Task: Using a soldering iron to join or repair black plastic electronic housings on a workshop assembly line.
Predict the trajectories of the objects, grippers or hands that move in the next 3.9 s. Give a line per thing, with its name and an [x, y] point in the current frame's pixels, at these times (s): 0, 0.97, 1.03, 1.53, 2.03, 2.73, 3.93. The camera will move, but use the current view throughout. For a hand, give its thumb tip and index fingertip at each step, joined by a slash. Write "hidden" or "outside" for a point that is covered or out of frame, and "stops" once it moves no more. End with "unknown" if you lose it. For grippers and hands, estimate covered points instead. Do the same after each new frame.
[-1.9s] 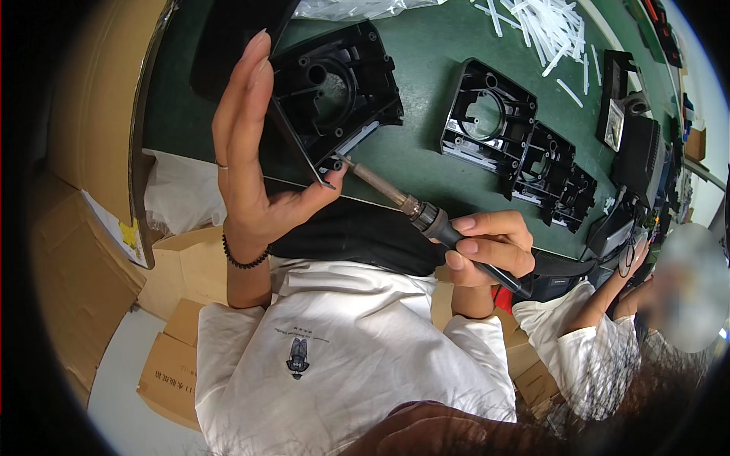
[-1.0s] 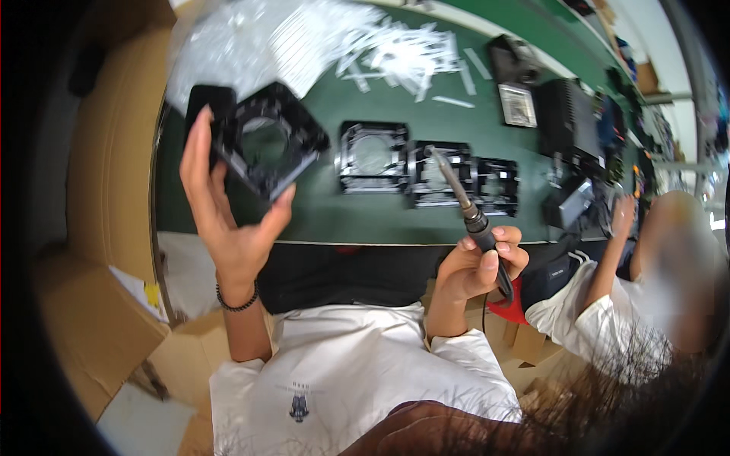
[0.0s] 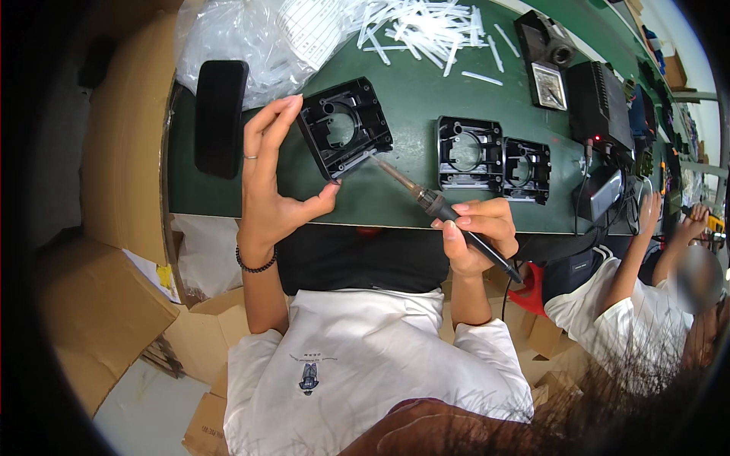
soldering iron: [439, 207] [432, 206] [432, 207] [422, 216] [419, 216] [525, 215] [479, 204]
black plastic housing: [343, 127] [341, 129] [341, 129] [342, 128] [374, 63] outside hidden
black plastic housing: [469, 153] [469, 153] [469, 153] [469, 153] [469, 153] [469, 153] [388, 122]
right hand: [440, 222]/[462, 218] [429, 227]/[454, 220] [429, 227]/[453, 221] [427, 239]/[445, 232] [421, 238]/[440, 230] [527, 252]/[540, 249] [484, 225]/[505, 224]

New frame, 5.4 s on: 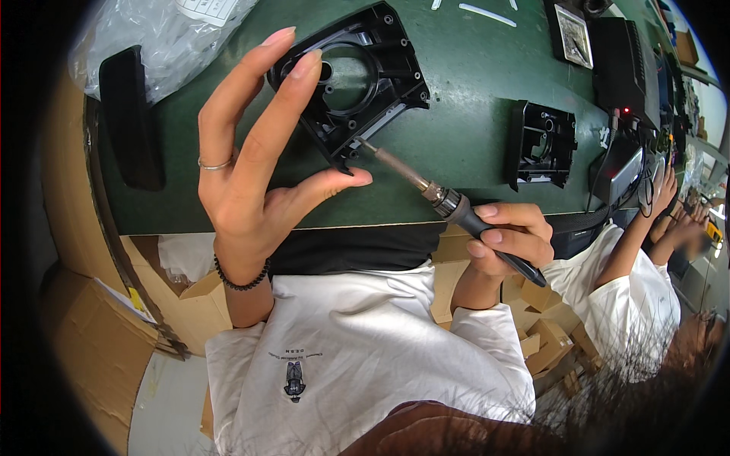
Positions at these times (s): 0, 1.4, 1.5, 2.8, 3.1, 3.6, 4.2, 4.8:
soldering iron: [451, 205] [573, 232] [575, 230] [493, 193] [492, 194] [482, 204] [475, 206] [540, 170]
black plastic housing: [542, 145] [542, 145] [542, 145] [396, 83] [394, 83] [393, 82] outside hidden
left hand: [366, 178]/[307, 54] [504, 159]/[533, 30] [498, 180]/[535, 66] [394, 174]/[366, 55] [392, 175]/[358, 54] [395, 176]/[356, 51] unknown
right hand: [458, 236]/[483, 231] [561, 257]/[569, 253] [563, 256]/[570, 253] [489, 214]/[511, 212] [487, 217]/[512, 216] [480, 230]/[508, 230] [473, 228]/[500, 230] [548, 211]/[562, 199]

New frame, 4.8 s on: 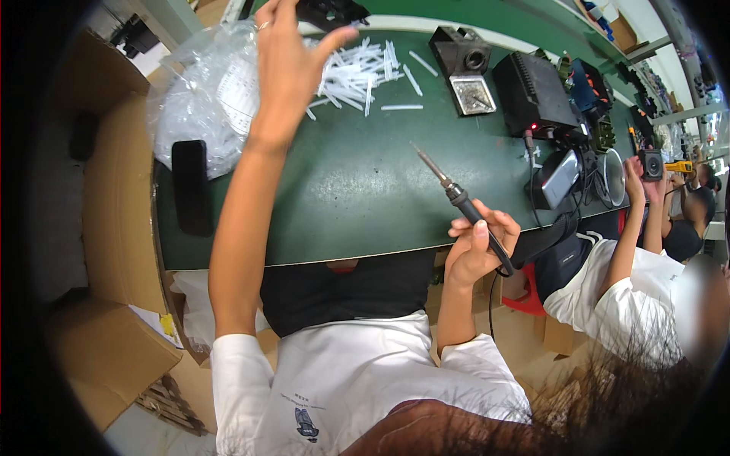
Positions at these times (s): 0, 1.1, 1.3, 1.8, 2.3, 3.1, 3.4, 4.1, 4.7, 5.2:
soldering iron: [460, 198] [479, 62] stops
black plastic housing: [331, 11] outside outside outside hidden hidden hidden hidden hidden hidden
black plastic housing: hidden hidden hidden hidden [208, 175] [249, 212] [255, 213] [261, 219] [251, 220] [252, 220]
black plastic housing: hidden hidden hidden hidden [223, 160] [311, 203] stops
black plastic housing: hidden hidden hidden hidden [257, 157] [383, 184] stops
black plastic housing: hidden hidden hidden hidden [271, 146] [440, 183] [450, 176] stops
translucent white plastic strip: hidden hidden hidden hidden hidden hidden hidden [231, 252] [243, 248] [257, 247]
left hand: [354, 38]/outside [114, 96]/[89, 105] [104, 117]/[81, 121] [89, 132]/[74, 141] [233, 180]/[201, 142] [239, 226]/[216, 193] [274, 243]/[227, 196] [265, 255]/[241, 198] [264, 259]/[245, 202] [264, 261]/[247, 202]
right hand: [481, 228]/[493, 216] [428, 168]/[437, 135] [418, 185]/[432, 151] [422, 187]/[438, 157] [265, 208]/[271, 83] [427, 207]/[467, 162] [428, 133]/[433, 112] [293, 257]/[266, 247] [290, 260]/[273, 248] [317, 267]/[295, 240]

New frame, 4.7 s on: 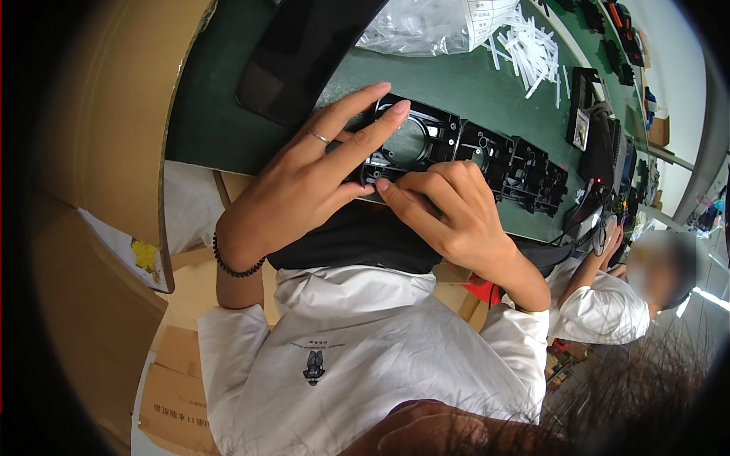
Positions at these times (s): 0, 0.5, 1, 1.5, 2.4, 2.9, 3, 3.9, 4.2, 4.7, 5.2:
black plastic housing: [408, 141] [414, 144] [438, 146] stops
black plastic housing: [481, 153] [481, 153] [481, 153] [481, 153] [484, 162] [484, 163] [484, 164] [450, 137] stops
translucent white plastic strip: [384, 177] [397, 181] [440, 191] stops
translucent white plastic strip: hidden hidden hidden [498, 137] [450, 187] [461, 190] [464, 191] hidden hidden hidden hidden
translucent white plastic strip: hidden hidden hidden hidden hidden hidden hidden [533, 206] [524, 210] [508, 196] [492, 193]
left hand: [358, 188]/[406, 112] [352, 188]/[399, 111] [357, 187]/[396, 103] [403, 209]/[464, 135] [412, 187]/[480, 139] [413, 182]/[481, 137] [414, 183]/[481, 138] [501, 202]/[532, 184] [505, 209]/[519, 200] [479, 189]/[540, 157] [476, 187]/[534, 154]
right hand: [404, 203]/[392, 182] [424, 218]/[424, 183] [500, 68]/[507, 54] [513, 165]/[514, 145] [469, 213]/[460, 191] [482, 216]/[488, 195] [487, 212]/[493, 193] [535, 211]/[545, 205] [525, 215]/[537, 213] [517, 219]/[519, 203] [505, 215]/[499, 195]

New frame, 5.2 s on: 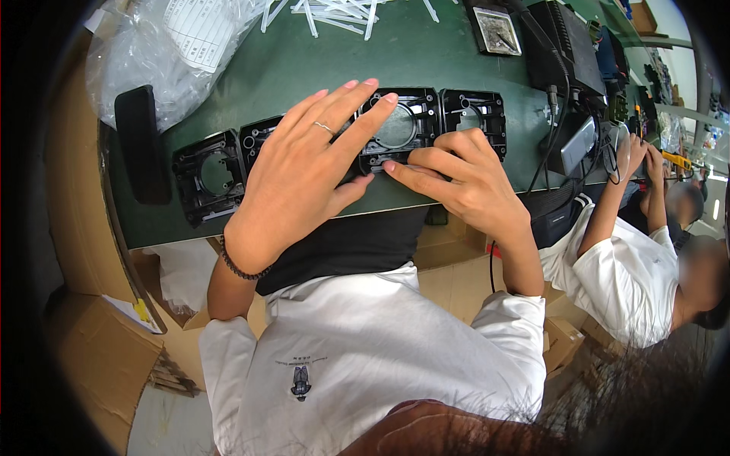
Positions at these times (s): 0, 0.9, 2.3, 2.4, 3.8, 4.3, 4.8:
black plastic housing: [399, 125] [398, 126] [327, 111] stops
black plastic housing: [473, 119] [473, 119] [447, 136] [445, 135] [442, 130] stops
translucent white plastic strip: hidden hidden [495, 184] [484, 185] [423, 168] [425, 168] [439, 158]
left hand: [355, 170]/[393, 99] [355, 171]/[394, 99] [405, 165]/[443, 92] [397, 167]/[439, 94] [387, 167]/[440, 95] [386, 170]/[445, 94] [393, 161]/[438, 80]
right hand: [424, 185]/[392, 167] [428, 195]/[412, 168] [488, 181]/[501, 170] [478, 187]/[482, 177] [439, 191]/[423, 172] [451, 193]/[439, 175] [499, 109]/[506, 79]

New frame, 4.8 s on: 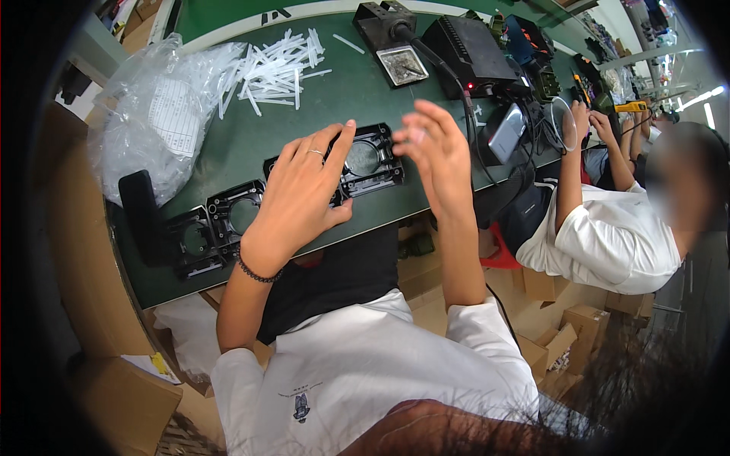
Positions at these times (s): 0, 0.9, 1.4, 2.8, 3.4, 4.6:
soldering iron: [409, 38] [431, 172] [418, 173] [411, 181] [449, 164] [370, 188]
black plastic housing: [273, 170] [273, 170] [273, 170] [273, 170] [273, 170] [281, 148]
black plastic housing: [368, 160] [350, 124] [350, 124] hidden [345, 56] hidden
translucent white plastic strip: hidden hidden hidden hidden [315, 191] [296, 169]
translucent white plastic strip: [374, 186] [362, 146] [359, 147] hidden [359, 61] hidden
left hand: [341, 198]/[353, 124] [330, 172]/[343, 98] [322, 173]/[346, 100] unknown
right hand: [409, 130]/[413, 103] [440, 188]/[457, 183] [431, 188]/[445, 186] [423, 200]/[439, 189] [464, 182]/[473, 179] [387, 205]/[403, 195]

